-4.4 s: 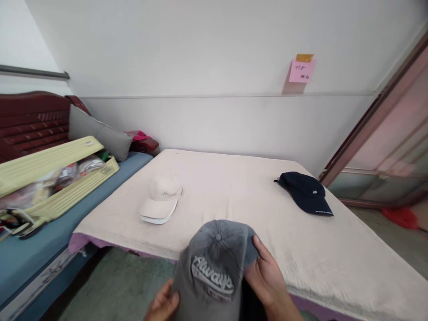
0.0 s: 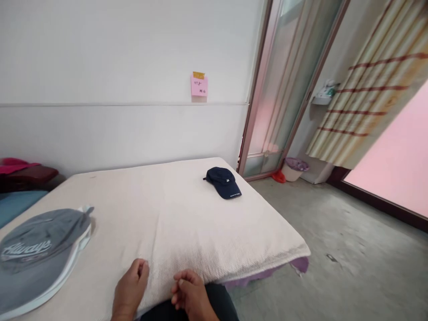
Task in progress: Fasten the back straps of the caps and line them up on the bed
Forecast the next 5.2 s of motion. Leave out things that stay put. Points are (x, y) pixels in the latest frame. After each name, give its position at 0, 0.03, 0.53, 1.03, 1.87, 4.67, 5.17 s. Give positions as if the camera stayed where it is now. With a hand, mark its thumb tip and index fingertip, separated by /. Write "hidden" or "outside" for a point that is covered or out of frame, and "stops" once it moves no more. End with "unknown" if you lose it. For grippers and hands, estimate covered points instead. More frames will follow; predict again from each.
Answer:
navy baseball cap: (223, 182) (223, 182) (223, 182) (224, 183) (171, 254) hidden hidden
left hand: (147, 265)/(147, 270) (148, 265)/(147, 270) (148, 268)/(147, 270) (149, 269)/(148, 275) (144, 277)/(152, 282) unknown
right hand: (179, 281)/(177, 277) (182, 278)/(180, 274) (227, 207)/(229, 207) (233, 194)/(232, 194) (189, 287)/(196, 297) unknown

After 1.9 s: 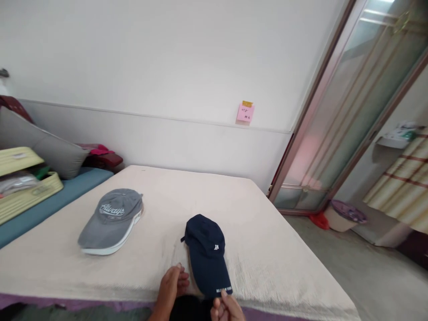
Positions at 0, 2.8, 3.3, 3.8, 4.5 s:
navy baseball cap: (207, 252) hidden hidden outside outside

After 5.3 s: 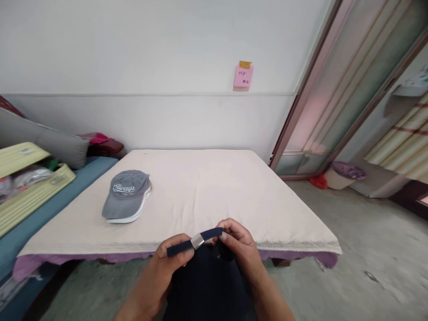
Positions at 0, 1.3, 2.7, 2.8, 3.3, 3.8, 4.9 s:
navy baseball cap: (206, 278) (202, 277) (218, 287) (218, 288) (210, 278) (206, 283) (189, 275)
left hand: (192, 247)/(191, 241) (205, 248)/(206, 256) (213, 261)/(221, 258) (212, 259)/(221, 256) (211, 252)/(216, 257) (206, 259)/(203, 274) (172, 240)/(177, 254)
right hand: (220, 232)/(218, 234) (213, 254)/(205, 244) (226, 251)/(219, 246) (226, 249)/(220, 246) (219, 254)/(212, 253) (222, 262)/(211, 264) (216, 226)/(212, 228)

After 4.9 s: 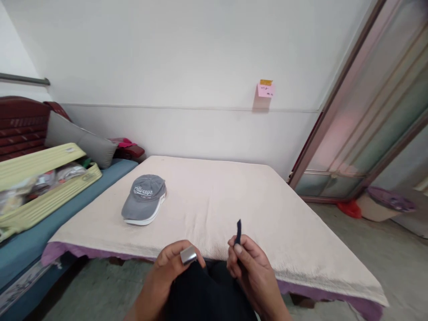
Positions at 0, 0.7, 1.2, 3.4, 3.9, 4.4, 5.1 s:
navy baseball cap: (209, 291) (190, 278) (187, 275) (145, 193) stops
left hand: (195, 250)/(198, 266) (172, 229)/(172, 231) (173, 223)/(173, 223) (131, 196)/(130, 196) (128, 201)/(126, 202) (136, 232)/(133, 236) (205, 278)/(205, 288)
right hand: (236, 242)/(231, 244) (228, 243)/(213, 249) (216, 271)/(207, 256) (198, 236)/(196, 237) (200, 239)/(198, 239) (200, 245)/(198, 243) (226, 277)/(226, 278)

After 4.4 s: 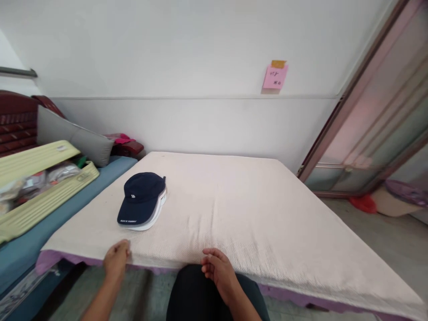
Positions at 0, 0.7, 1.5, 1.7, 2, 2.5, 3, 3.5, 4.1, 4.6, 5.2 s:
left hand: (133, 240)/(131, 245) (216, 304)/(216, 314) (195, 190)/(221, 230) (193, 193)/(219, 234) (184, 197)/(214, 239) (175, 198)/(200, 233) (204, 261)/(208, 264) (201, 254)/(206, 257) (196, 250)/(198, 260) (169, 246)/(169, 259) (156, 241)/(153, 242)
right hand: (207, 255)/(205, 252) (240, 295)/(239, 295) (343, 197)/(289, 227) (347, 200)/(292, 231) (360, 206)/(297, 240) (357, 203)/(299, 237) (247, 261)/(244, 266) (250, 260)/(246, 263) (246, 263)/(244, 267) (233, 242)/(235, 251) (232, 235)/(231, 236)

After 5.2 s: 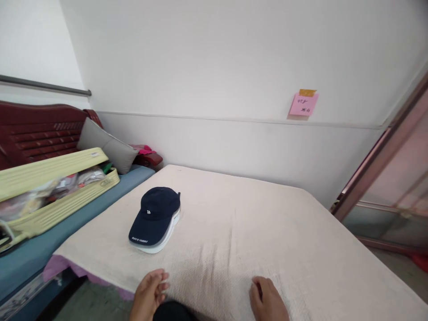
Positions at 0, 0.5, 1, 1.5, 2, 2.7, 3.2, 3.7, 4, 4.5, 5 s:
navy baseball cap: (155, 214) (156, 214) (157, 214) (156, 211) (155, 213) (154, 200) (212, 218) (244, 248) (255, 278) (240, 287) (250, 292)
left hand: (165, 272)/(162, 271) (136, 247)/(138, 246) (140, 244)/(143, 242) (142, 234)/(142, 233) (141, 233)/(142, 228) (138, 225)/(142, 215) (202, 246)/(201, 230) (239, 275)/(228, 248) (240, 299)/(239, 277) (221, 258)/(225, 255) (237, 260)/(243, 252)
right hand: (255, 284)/(253, 284) (254, 277)/(252, 279) (254, 277)/(253, 280) (255, 277)/(253, 281) (255, 277)/(252, 280) (255, 276)/(252, 279) (257, 277)/(253, 279) (282, 252)/(263, 248) (282, 258)/(273, 250) (266, 275)/(254, 261) (273, 268)/(265, 261)

